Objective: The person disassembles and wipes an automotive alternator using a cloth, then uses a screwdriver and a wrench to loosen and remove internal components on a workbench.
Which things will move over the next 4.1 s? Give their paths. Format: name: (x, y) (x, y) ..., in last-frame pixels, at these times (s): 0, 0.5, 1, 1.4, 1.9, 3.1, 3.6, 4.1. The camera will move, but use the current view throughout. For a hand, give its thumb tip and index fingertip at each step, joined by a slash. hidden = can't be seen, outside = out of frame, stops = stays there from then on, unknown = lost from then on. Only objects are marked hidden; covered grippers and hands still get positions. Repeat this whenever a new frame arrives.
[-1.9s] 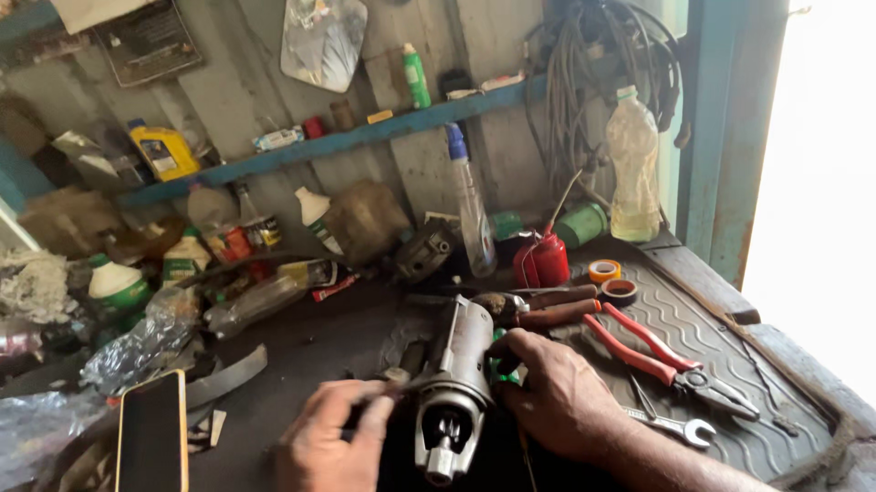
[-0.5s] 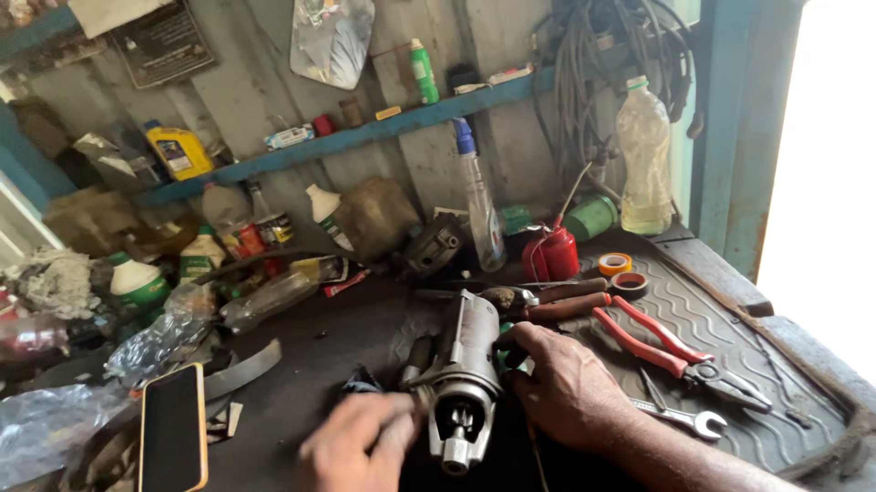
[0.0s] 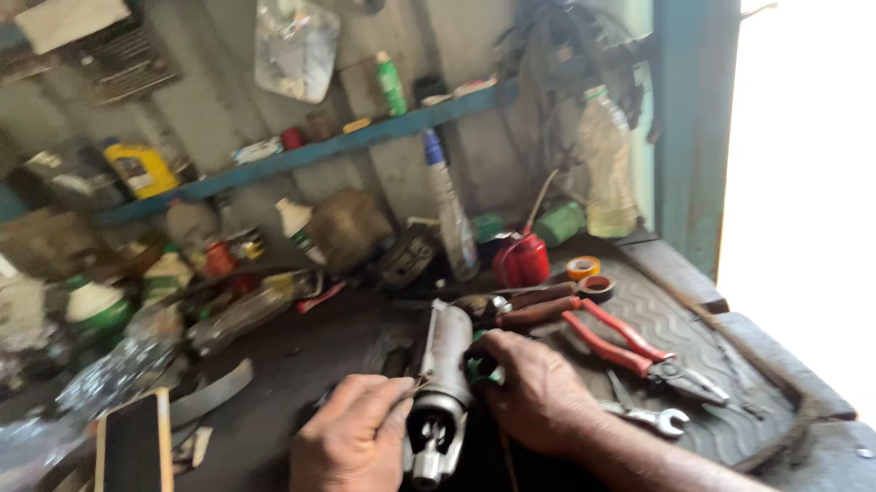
silver metal starter motor (alternator): (441, 385) (448, 360) (443, 375) (446, 373) (439, 374) (429, 423) (432, 381) (438, 378)
small reddish-brown sandpaper piece: hidden hidden hidden hidden hidden (432, 339) (464, 361) (492, 380)
green-handled screwdriver with yellow shaft: (485, 372) (485, 372) (485, 372) (485, 372) (485, 372) (485, 372) (467, 374) (527, 362)
left hand: (403, 407)/(404, 386) (468, 434)/(466, 423) (478, 486)/(460, 481) (480, 470)/(461, 463) outside (423, 346)/(433, 334) (448, 385)/(432, 356) (402, 354)/(397, 337)
right hand: (484, 386)/(475, 351) (485, 387)/(481, 352) (489, 394)/(482, 360) (493, 393)/(492, 364) (491, 392)/(488, 359) (454, 367)/(444, 346) (496, 407)/(503, 406) (514, 403)/(493, 397)

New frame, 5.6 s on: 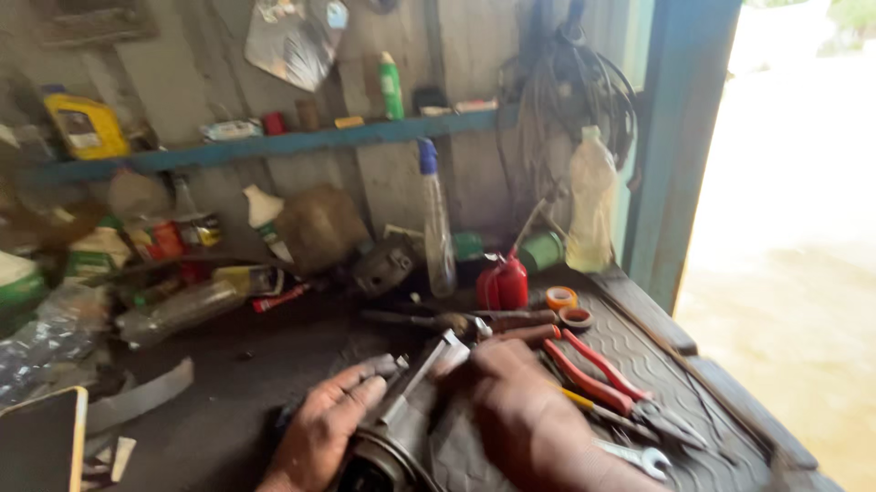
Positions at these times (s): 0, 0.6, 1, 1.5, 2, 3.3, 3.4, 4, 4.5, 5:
small reddish-brown sandpaper piece: (454, 379) (456, 368) (433, 389) (468, 372) (462, 394) hidden hidden (454, 398) (421, 462) (412, 412)
left hand: (378, 392)/(401, 379) (378, 390)/(401, 377) (373, 384)/(398, 370) (379, 389)/(403, 372) (374, 394)/(395, 373) (387, 427)/(392, 367) (386, 429)/(395, 373) (402, 449)/(400, 386) (356, 383)/(371, 372) (364, 377)/(380, 376)
right hand: (479, 435)/(451, 408) (481, 381)/(459, 384) (467, 405)/(436, 385) (482, 404)/(466, 384) (487, 429)/(468, 406) (481, 394)/(458, 370) (482, 398)/(456, 370) (479, 432)/(449, 414) (446, 470)/(418, 453) (445, 437)/(429, 405)

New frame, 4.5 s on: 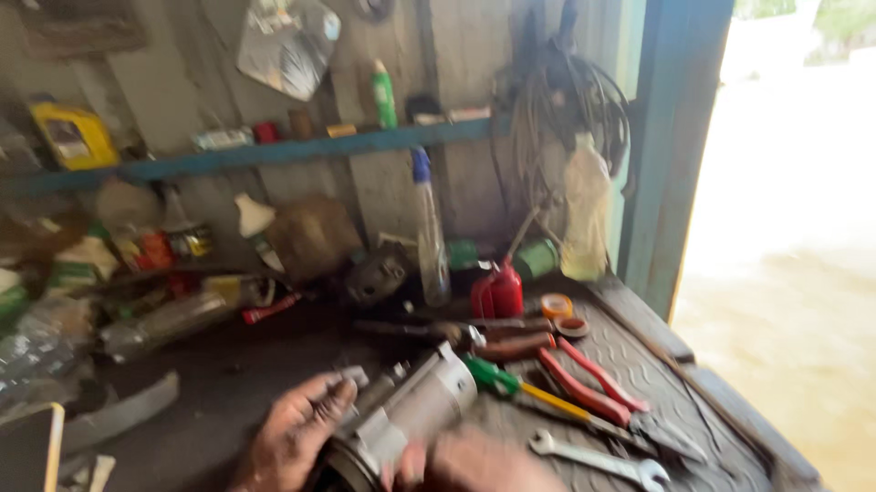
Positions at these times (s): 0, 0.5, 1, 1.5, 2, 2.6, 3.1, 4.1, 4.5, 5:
small reddish-brown sandpaper piece: (408, 467) (399, 417) (402, 413) (411, 434) (408, 465) (456, 349) (544, 321) (513, 338) (510, 330) (484, 346)
dark cloth rag: (271, 433) (271, 433) (271, 433) (271, 433) (271, 433) (271, 433) (231, 404) hidden hidden hidden
left hand: (343, 388)/(359, 377) (350, 382)/(367, 380) (360, 379)/(377, 378) (356, 385)/(375, 382) (358, 386)/(381, 384) (265, 357)/(283, 347) (232, 383)/(227, 361) (427, 473)/(438, 434) (354, 457)/(362, 422) (352, 430)/(361, 370)
right hand: (433, 475)/(405, 458) (432, 441)/(415, 409) (426, 446)/(412, 428) (433, 441)/(411, 423) (420, 456)/(392, 442) (483, 386)/(456, 348) (540, 320)/(545, 317) (516, 337)/(512, 328) (511, 337)/(506, 321) (487, 352)/(485, 334)

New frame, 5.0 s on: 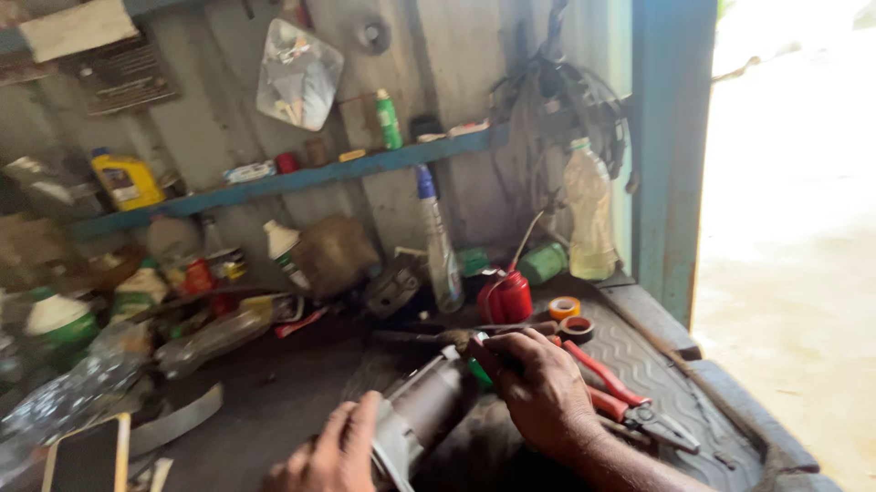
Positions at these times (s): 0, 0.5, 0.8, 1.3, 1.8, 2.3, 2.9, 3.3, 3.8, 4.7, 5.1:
silver metal starter motor (alternator): (411, 417) (389, 396) (384, 399) (397, 407) (411, 396) (415, 422) (420, 424) (417, 423) (419, 432) (424, 429) (412, 419)
small reddish-brown sandpaper piece: (482, 353) (459, 347) (444, 362) (425, 370) (376, 418) (455, 360) (448, 359) (446, 366) (526, 329) (487, 374) (469, 345)
left hand: (367, 436)/(372, 381) (387, 443)/(355, 401) (388, 452)/(342, 376) (389, 471)/(350, 383) (368, 438)/(358, 370) (367, 439)/(370, 397) (357, 439)/(371, 397) (373, 429)/(377, 390) (380, 456)/(370, 390) (350, 410)/(354, 441) (341, 408)/(339, 386)
right hand: (484, 358)/(483, 341) (462, 369)/(448, 346) (450, 390)/(420, 357) (464, 394)/(469, 359) (411, 464)/(375, 442) (481, 386)/(439, 364) (487, 391)/(443, 367) (471, 387)/(428, 364) (530, 330)/(524, 337) (497, 388)/(477, 365) (482, 372)/(469, 353)

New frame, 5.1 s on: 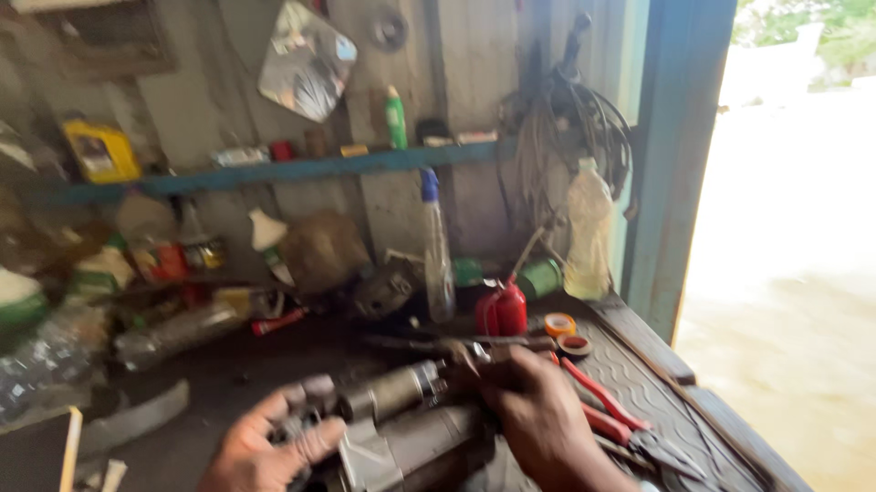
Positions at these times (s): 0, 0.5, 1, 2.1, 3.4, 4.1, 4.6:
silver metal starter motor (alternator): (400, 437) (370, 444) (376, 447) (378, 453) (367, 451) (399, 450) (381, 456)
small reddish-brown sandpaper piece: (472, 364) (384, 448) (426, 436) (414, 456) (416, 446) (483, 403) (410, 435)
left hand: (328, 421)/(324, 396) (326, 421)/(331, 395) (328, 427)/(323, 407) (329, 421)/(338, 405) (315, 416)/(339, 418) stops
right hand: (484, 393)/(471, 372) (427, 486)/(398, 459) (446, 460)/(417, 437) (448, 477)/(405, 455) (461, 415)/(443, 382) (487, 409)/(473, 384) (428, 435)/(415, 422)

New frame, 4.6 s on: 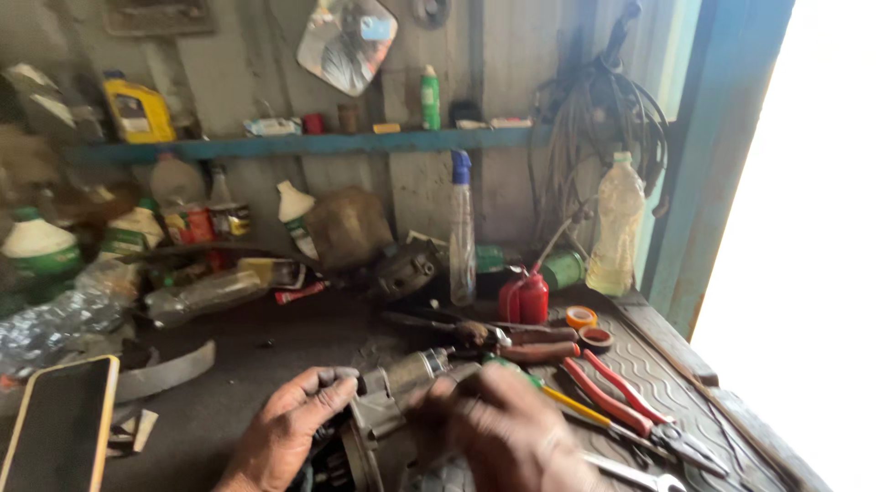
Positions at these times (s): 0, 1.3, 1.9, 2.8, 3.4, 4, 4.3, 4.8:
small reddish-brown sandpaper piece: (435, 399) (499, 341) (436, 430) (442, 423) (411, 445) (461, 406) (421, 427) (426, 430)
right hand: (453, 400)/(440, 387) (519, 363)/(516, 350) (506, 442)/(459, 418) (478, 434)/(436, 407) (439, 473)/(404, 448) (498, 424)/(468, 400) (472, 455)/(430, 434) (458, 461)/(423, 440)

